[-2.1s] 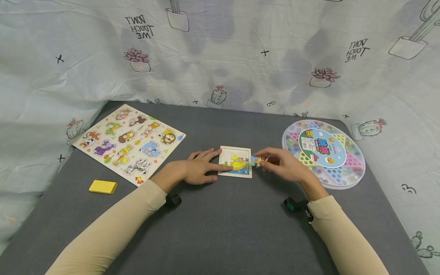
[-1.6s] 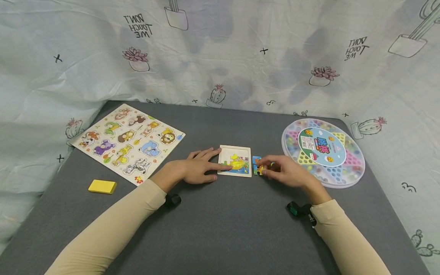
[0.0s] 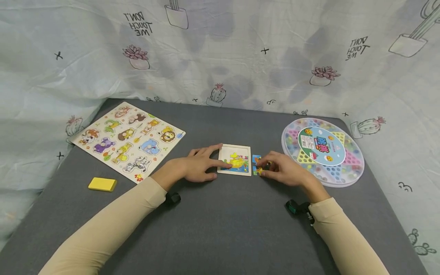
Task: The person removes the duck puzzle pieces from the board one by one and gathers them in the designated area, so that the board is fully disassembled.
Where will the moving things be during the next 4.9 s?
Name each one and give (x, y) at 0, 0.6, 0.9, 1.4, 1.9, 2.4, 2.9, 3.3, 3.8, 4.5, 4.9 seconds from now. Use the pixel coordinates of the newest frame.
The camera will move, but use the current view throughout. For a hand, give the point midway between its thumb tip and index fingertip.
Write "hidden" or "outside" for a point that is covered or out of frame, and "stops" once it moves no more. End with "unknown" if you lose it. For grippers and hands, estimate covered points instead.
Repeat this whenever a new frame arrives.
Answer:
yellow center puzzle piece: (235, 160) (235, 160) (235, 160) (235, 160) (235, 160) (235, 159) (235, 157) (237, 157) (241, 156) (252, 161) (262, 164)
right hand: (258, 171) (248, 160) (241, 157) (235, 155) (234, 155) (233, 157) (231, 156) (235, 156) (239, 155) (252, 159) (262, 162)

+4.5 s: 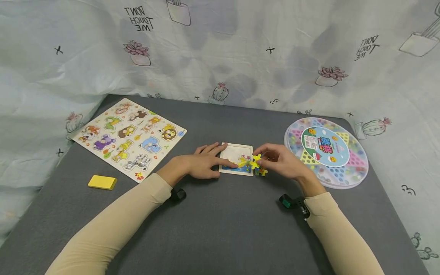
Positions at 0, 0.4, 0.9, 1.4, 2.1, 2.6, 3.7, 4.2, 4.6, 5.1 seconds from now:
yellow center puzzle piece: (254, 161) (265, 164) (274, 168) (275, 173) stops
right hand: (254, 159) (264, 163) (274, 166) (274, 169) (271, 173) (270, 174) (271, 173) (258, 162) (251, 157) (244, 156)

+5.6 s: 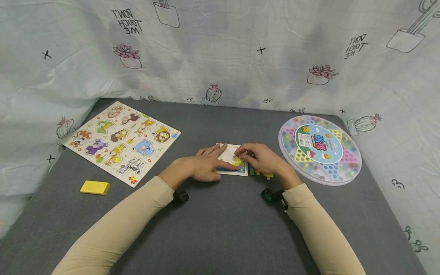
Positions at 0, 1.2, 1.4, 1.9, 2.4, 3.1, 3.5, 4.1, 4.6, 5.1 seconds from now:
yellow and green right-edge puzzle piece: (240, 160) (238, 160) (238, 160) (240, 159) (245, 158) (260, 161) (272, 165) (281, 173) stops
right hand: (236, 157) (235, 159) (234, 159) (236, 157) (243, 156) (259, 161) (270, 165) (279, 171) stops

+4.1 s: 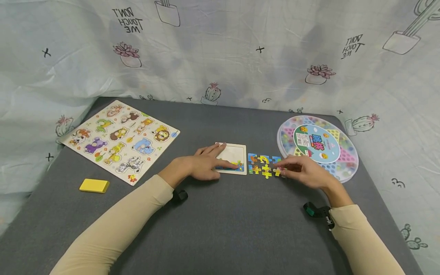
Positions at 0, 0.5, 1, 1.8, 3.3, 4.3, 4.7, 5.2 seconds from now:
right hand: (277, 170) (278, 173) (276, 173) (265, 165) (219, 163) stops

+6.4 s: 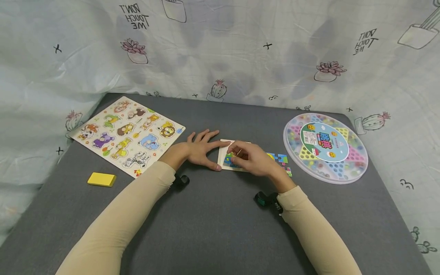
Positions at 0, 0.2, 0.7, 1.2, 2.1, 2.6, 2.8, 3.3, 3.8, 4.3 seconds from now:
blue and green corner puzzle piece: (230, 160) (233, 159) (240, 163) (254, 166) (263, 180) (260, 183) stops
right hand: (227, 157) (229, 156) (238, 161) (251, 167) (260, 179) (257, 182) (258, 181) (257, 183) (255, 177) (242, 168)

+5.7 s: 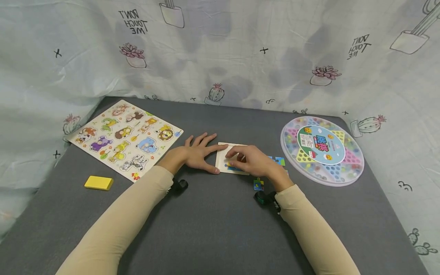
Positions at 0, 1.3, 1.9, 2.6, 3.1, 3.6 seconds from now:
yellow and blue bottom-edge puzzle piece: (231, 164) (233, 163) (233, 162) (244, 163) (257, 168) (266, 174)
right hand: (226, 162) (226, 168) (228, 164) (242, 164) (254, 170) (264, 174)

